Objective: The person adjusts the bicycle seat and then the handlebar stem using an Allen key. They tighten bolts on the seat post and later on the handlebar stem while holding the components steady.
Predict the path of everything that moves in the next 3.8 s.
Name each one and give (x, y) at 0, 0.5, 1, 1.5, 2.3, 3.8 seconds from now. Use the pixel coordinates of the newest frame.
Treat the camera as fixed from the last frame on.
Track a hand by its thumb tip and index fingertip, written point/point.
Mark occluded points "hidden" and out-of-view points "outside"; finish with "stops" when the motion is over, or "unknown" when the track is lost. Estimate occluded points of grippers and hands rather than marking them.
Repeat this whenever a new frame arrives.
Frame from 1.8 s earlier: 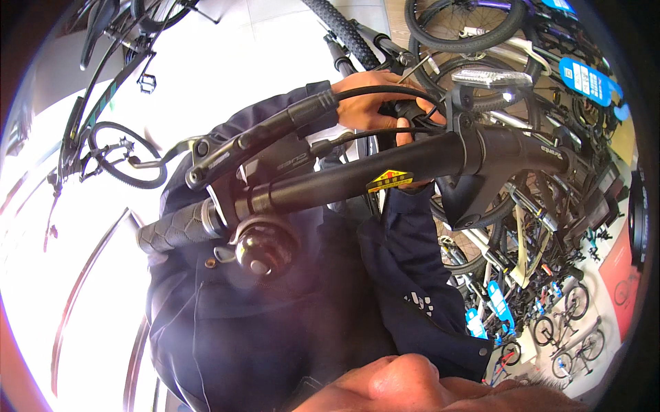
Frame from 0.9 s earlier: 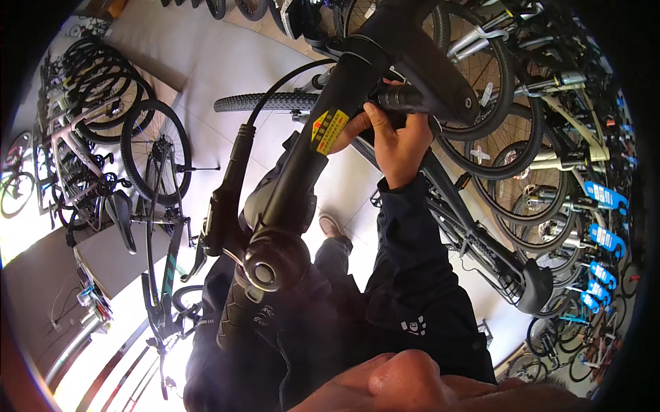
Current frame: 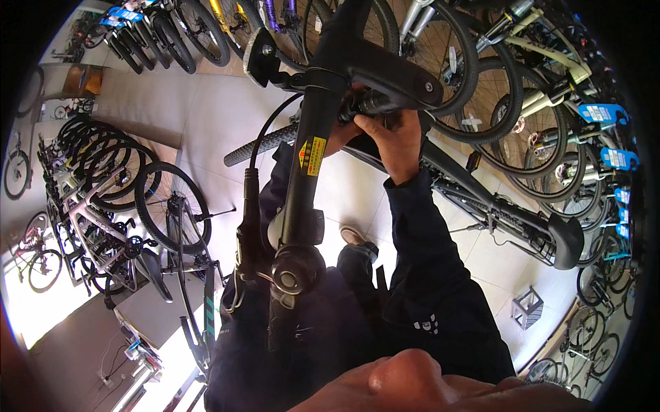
black bicycle: (387, 88) (386, 102) (396, 104) (400, 103) (394, 86) (388, 126)
silver Allen key: hidden (387, 132) (394, 132) (401, 132) hidden (479, 140)
left hand: (368, 124)/(363, 94) (366, 126)/(362, 100) (370, 126)/(371, 102) (380, 128)/(376, 102) (383, 111)/(376, 80) (374, 146)/(358, 112)
right hand: (358, 119)/(374, 91) (361, 131)/(383, 105) (365, 122)/(379, 107) (369, 126)/(379, 108) (383, 254)/(374, 228) (482, 157)/(476, 151)

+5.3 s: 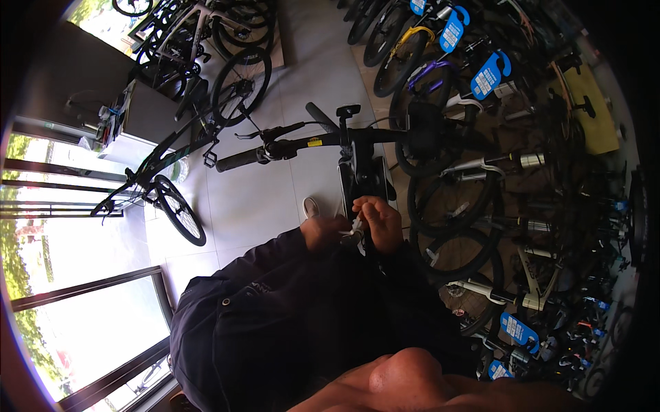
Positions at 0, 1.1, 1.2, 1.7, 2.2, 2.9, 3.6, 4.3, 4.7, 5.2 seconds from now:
silver Allen key: (349, 232) (233, 145) (231, 142) (227, 143) (220, 144) (286, 159) (382, 140) (380, 145) stops
long dark Allen key: (359, 218) (387, 218) (390, 221) (385, 217) (376, 218) (387, 207) (389, 203) (387, 186) (386, 181) (385, 174)
left hand: (339, 235)/(347, 227) (229, 154)/(233, 149) (231, 153)/(233, 149) (228, 153)/(230, 148) (224, 155)/(227, 149) (288, 161)/(294, 148) (357, 142)/(362, 126) (353, 145)/(359, 132) stops
right hand: (355, 212)/(352, 205) (382, 180)/(380, 196) (382, 179)/(380, 196) (380, 179)/(378, 196) (373, 183)/(370, 198) (383, 229)/(379, 232) (382, 232)/(383, 233) (379, 183)/(378, 179) (382, 159)/(379, 153) (389, 182)/(385, 171)

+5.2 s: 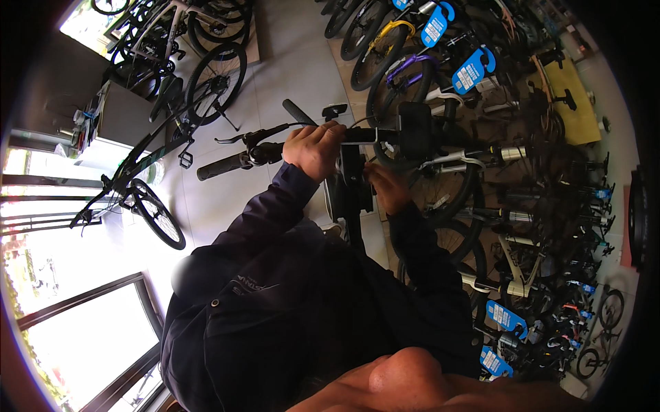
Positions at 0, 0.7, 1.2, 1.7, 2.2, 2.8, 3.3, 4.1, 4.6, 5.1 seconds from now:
long dark Allen key: (368, 171) (373, 218) hidden hidden hidden hidden hidden (363, 168) (390, 178) (386, 180)
right hand: (372, 179)/(369, 169) (369, 185)/(365, 194) (373, 178)/(372, 188) (377, 175)/(377, 183) (383, 212)/(378, 206) (367, 174)/(368, 172) (368, 175)/(365, 158) (367, 173)/(367, 161) (409, 174)/(416, 164) (406, 177)/(409, 167)

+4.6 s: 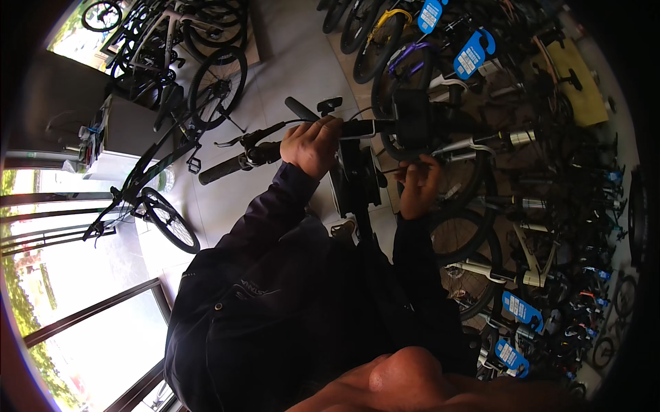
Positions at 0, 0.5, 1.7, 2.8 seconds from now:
silver Allen key: (362, 135) (362, 135) (369, 134) (349, 169)
long dark Allen key: (395, 171) (391, 172) (397, 167) (364, 209)
left hand: (333, 132)/(340, 122) (334, 131)/(341, 121) (342, 134)/(344, 117) (354, 189)/(353, 187)
right hand: (414, 166)/(421, 155) (411, 168)/(413, 158) (421, 160)/(409, 155) (361, 202)/(361, 201)

